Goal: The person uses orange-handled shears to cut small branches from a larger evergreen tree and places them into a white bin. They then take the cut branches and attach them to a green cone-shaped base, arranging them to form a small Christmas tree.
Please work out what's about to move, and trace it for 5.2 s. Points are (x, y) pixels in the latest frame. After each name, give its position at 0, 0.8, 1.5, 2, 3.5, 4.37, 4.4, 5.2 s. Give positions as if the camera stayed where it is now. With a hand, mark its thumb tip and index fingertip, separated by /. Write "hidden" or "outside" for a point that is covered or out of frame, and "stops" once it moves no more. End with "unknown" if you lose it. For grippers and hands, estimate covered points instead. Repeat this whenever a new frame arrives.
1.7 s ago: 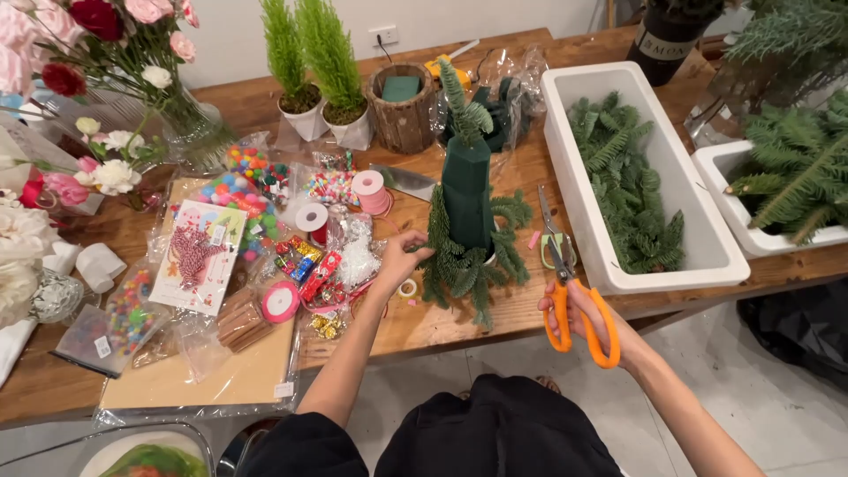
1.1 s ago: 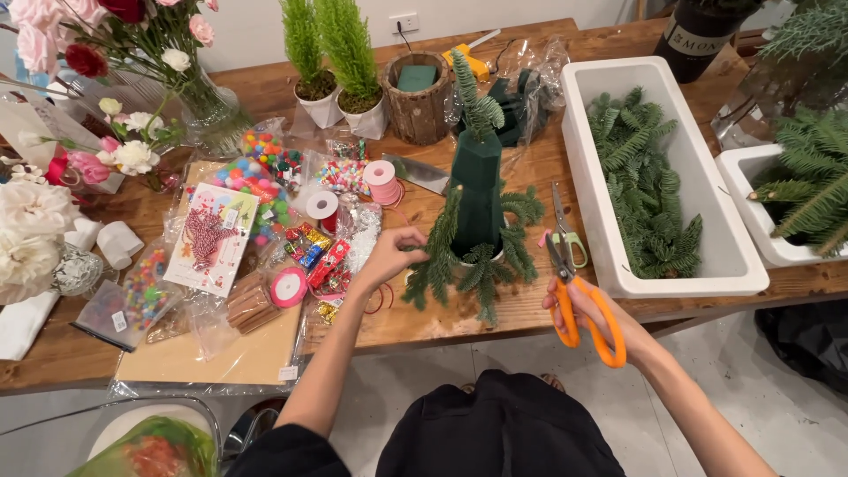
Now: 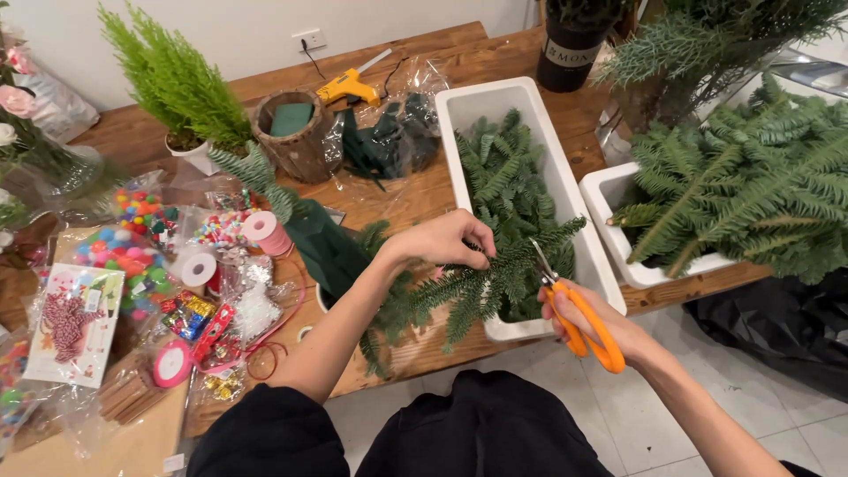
orange-handled shears: (566, 302) (592, 257) (592, 263) (590, 265) (611, 251) (616, 272) (615, 273) (602, 274)
branched fir sprig: (493, 276) (504, 250) (492, 258) (489, 267) (535, 191) (510, 179) (508, 180) (508, 190)
left hand: (487, 265)/(494, 260) (510, 234)/(517, 230) (518, 241)/(516, 238) (514, 251)/(510, 243) (535, 204)/(519, 212) (552, 174)/(489, 198) (550, 182)/(489, 204) (527, 202)/(489, 218)
right hand: (552, 285)/(543, 315) (587, 221)/(570, 282) (559, 252)/(576, 280) (557, 258)/(576, 283) (599, 230)/(605, 234) (582, 292)/(601, 268) (581, 292)/(601, 268) (567, 272)/(599, 288)

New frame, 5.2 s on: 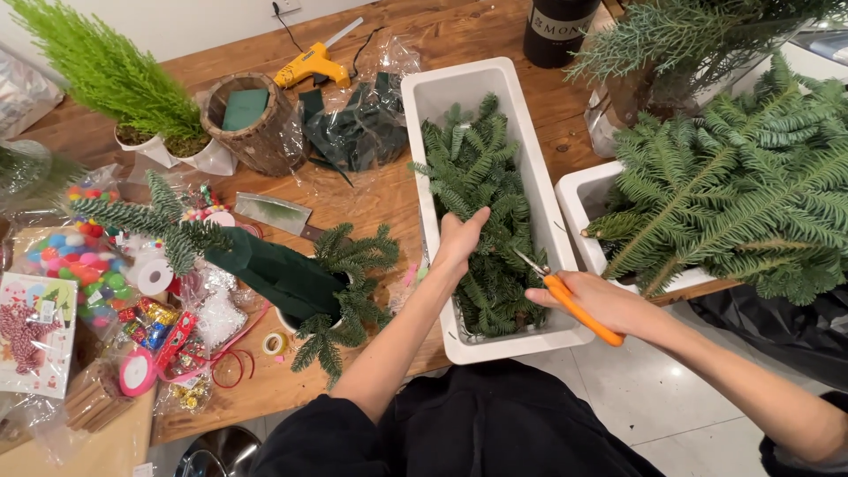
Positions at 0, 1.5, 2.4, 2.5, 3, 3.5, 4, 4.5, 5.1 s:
orange-handled shears: (564, 293) (578, 288) (576, 284) (575, 282) (577, 280) (579, 278) (576, 279) (576, 291) (563, 260)
branched fir sprig: (470, 192) (455, 184) (475, 187) (478, 189) (481, 190) (458, 201) (460, 212) (466, 215) (460, 234)
left hand: (488, 209)/(453, 221) (482, 173)/(442, 199) (503, 179)/(463, 206) (509, 177)/(465, 207) (504, 190)/(463, 213) (482, 184)/(452, 219) (483, 203)/(452, 232) (485, 218)/(452, 239) (481, 209)/(463, 240)
right hand: (526, 291)/(562, 306) (543, 265)/(566, 317) (547, 263)/(558, 296) (546, 256)/(553, 296) (545, 261)/(563, 290) (552, 248)/(555, 289) (549, 247)/(555, 290) (538, 267)/(561, 299) (527, 243)/(550, 240)

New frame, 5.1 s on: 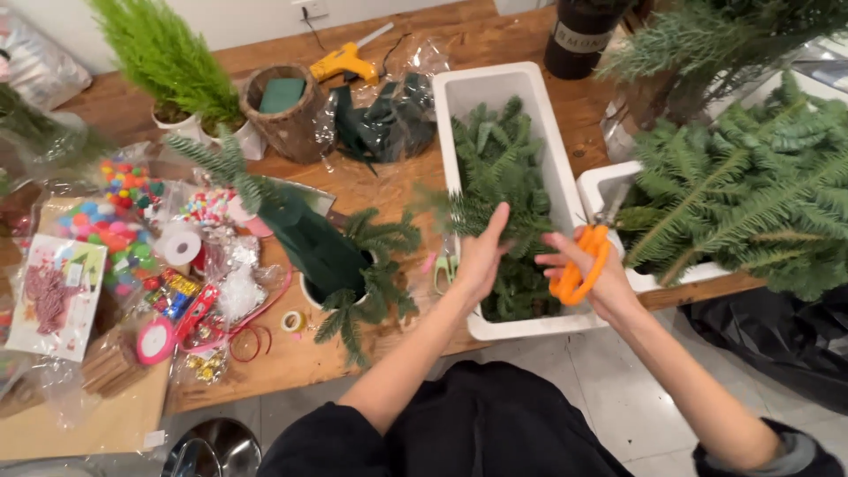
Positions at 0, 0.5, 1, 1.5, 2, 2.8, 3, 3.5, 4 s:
orange-handled shears: (587, 249) (527, 282) (359, 320) (451, 306) (438, 307) stops
branched fir sprig: (488, 223) (449, 302) (310, 363) (298, 332) (304, 324) (302, 317) stops
left hand: (514, 196)/(487, 231) (424, 344)/(433, 341) (328, 367)/(321, 342) (311, 309)/(304, 295) (308, 306)/(302, 295) (305, 309)/(294, 299) (304, 303)/(294, 292) (299, 305)/(291, 296) (298, 308)/(293, 301)
right hand: (552, 233)/(572, 233) (481, 292)/(502, 277) (317, 329)/(337, 315) (436, 314)/(459, 297) (378, 286)/(406, 279) (240, 261)/(278, 194) (242, 260)/(276, 195) (235, 253)/(273, 193) (243, 243)/(269, 202)

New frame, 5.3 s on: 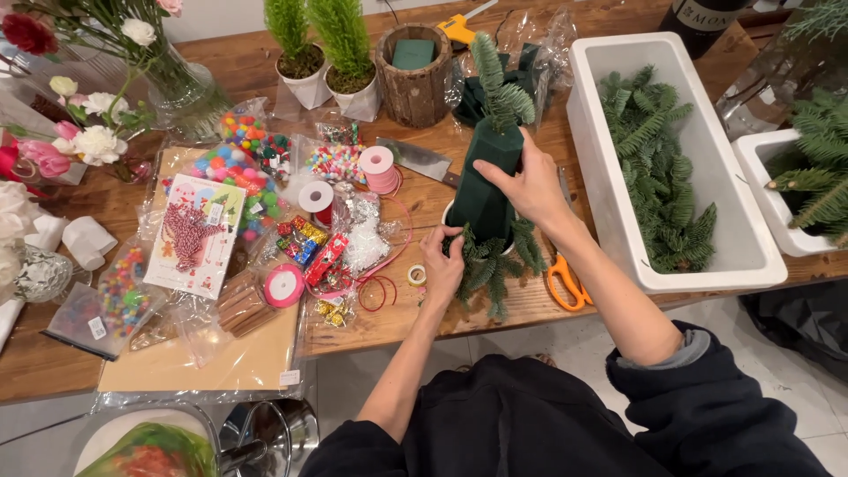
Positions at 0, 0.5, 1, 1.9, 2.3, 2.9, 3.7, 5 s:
orange-handled shears: (562, 276) (562, 276) (562, 276) (562, 276) (562, 276) (562, 276) (708, 196) (753, 209)
branched fir sprig: (468, 261) (467, 261) (469, 257) (449, 251) stops
left hand: (460, 238)/(461, 235) (461, 230)/(460, 231) (461, 227)/(462, 229) (445, 252)/(444, 255) (577, 232)/(565, 247) (598, 230)/(581, 227) (692, 166)/(658, 133) (729, 120)/(716, 116)
right hand: (474, 163)/(493, 136) (475, 162)/(494, 136) (474, 164)/(495, 136) (682, 167)/(669, 176) (679, 233)/(673, 227) (693, 205)/(675, 198) (787, 188)/(765, 161) (823, 201)/(803, 182)

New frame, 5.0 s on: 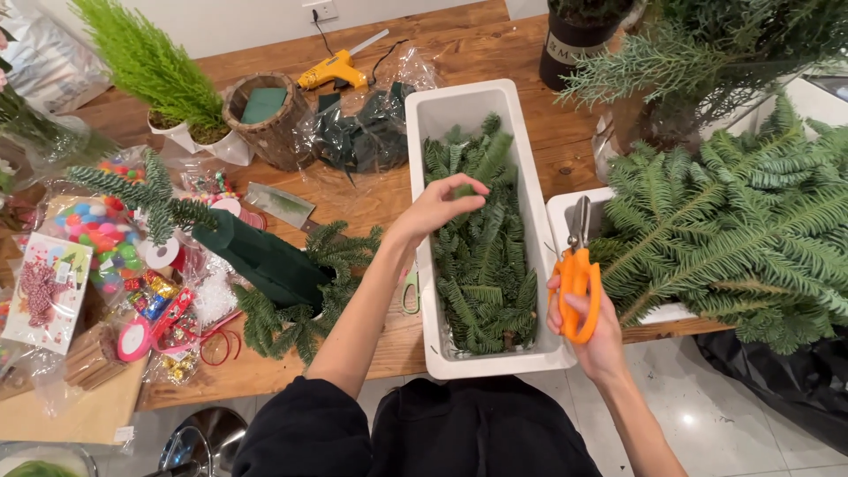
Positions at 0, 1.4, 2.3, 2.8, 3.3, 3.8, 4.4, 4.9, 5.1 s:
orange-handled shears: (578, 272) (571, 289) (566, 279) (596, 255) (603, 253) (391, 290) (352, 286) (365, 275) (374, 266)
slender fir sprig: hidden (476, 252) (477, 157) (497, 226) (499, 266) (232, 327) (250, 261) (272, 271) (283, 274)
green foam cone in white pot: (265, 260) (265, 260) (265, 260) (265, 260) (265, 260) (265, 260) (256, 259) (280, 251) (285, 249)
left hand: (485, 201)/(485, 192) (482, 208)/(482, 211) (476, 164)/(477, 163) (501, 247)/(500, 263) (464, 292)/(464, 255) (211, 356)/(213, 331) (248, 280)/(243, 260) (266, 292)/(264, 274) (279, 295)/(276, 277)
right hand: (566, 293)/(561, 267) (546, 306)/(557, 269) (535, 287)/(548, 277) (555, 253)/(573, 240) (534, 266)/(547, 248) (293, 313)/(301, 298) (248, 296)/(283, 291) (276, 288)/(306, 274) (283, 281)/(311, 262)

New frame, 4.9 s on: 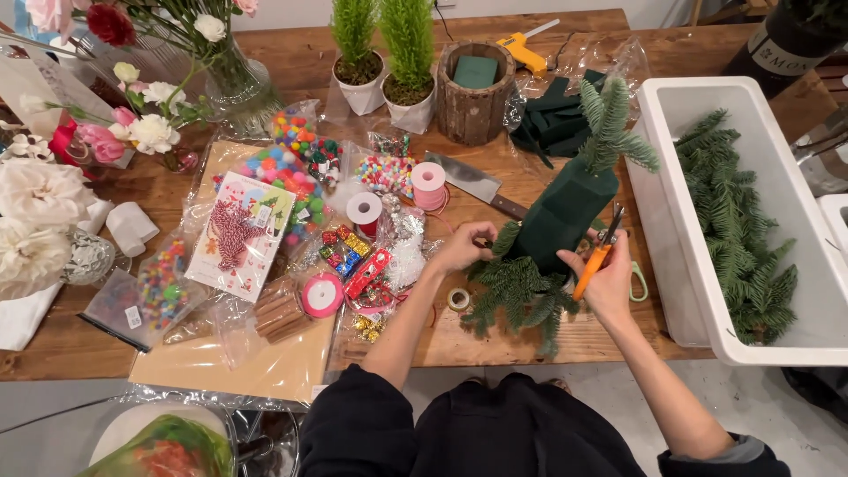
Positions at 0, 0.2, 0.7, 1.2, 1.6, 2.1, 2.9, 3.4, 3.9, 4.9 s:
orange-handled shears: (598, 254) (612, 246) (658, 251) (808, 334) outside outside outside outside outside outside
slender fir sprig: (504, 240) (512, 244) (514, 242) (548, 257) (767, 280) (794, 277) (767, 244) (790, 246) (774, 254) (752, 261)
left hand: (492, 260)/(496, 242) (503, 265)/(505, 246) (509, 253)/(509, 241) (544, 277)/(534, 264) (781, 283)/(781, 265) (803, 274)/(797, 262) (761, 246)/(770, 237) (776, 254)/(798, 230) (767, 263)/(797, 246) (744, 275)/(750, 259)
right hand: (559, 253)/(596, 242) (567, 247)/(604, 230) (629, 244)/(644, 229) (808, 305)/(769, 358) outside/(784, 350) outside outside outside outside outside

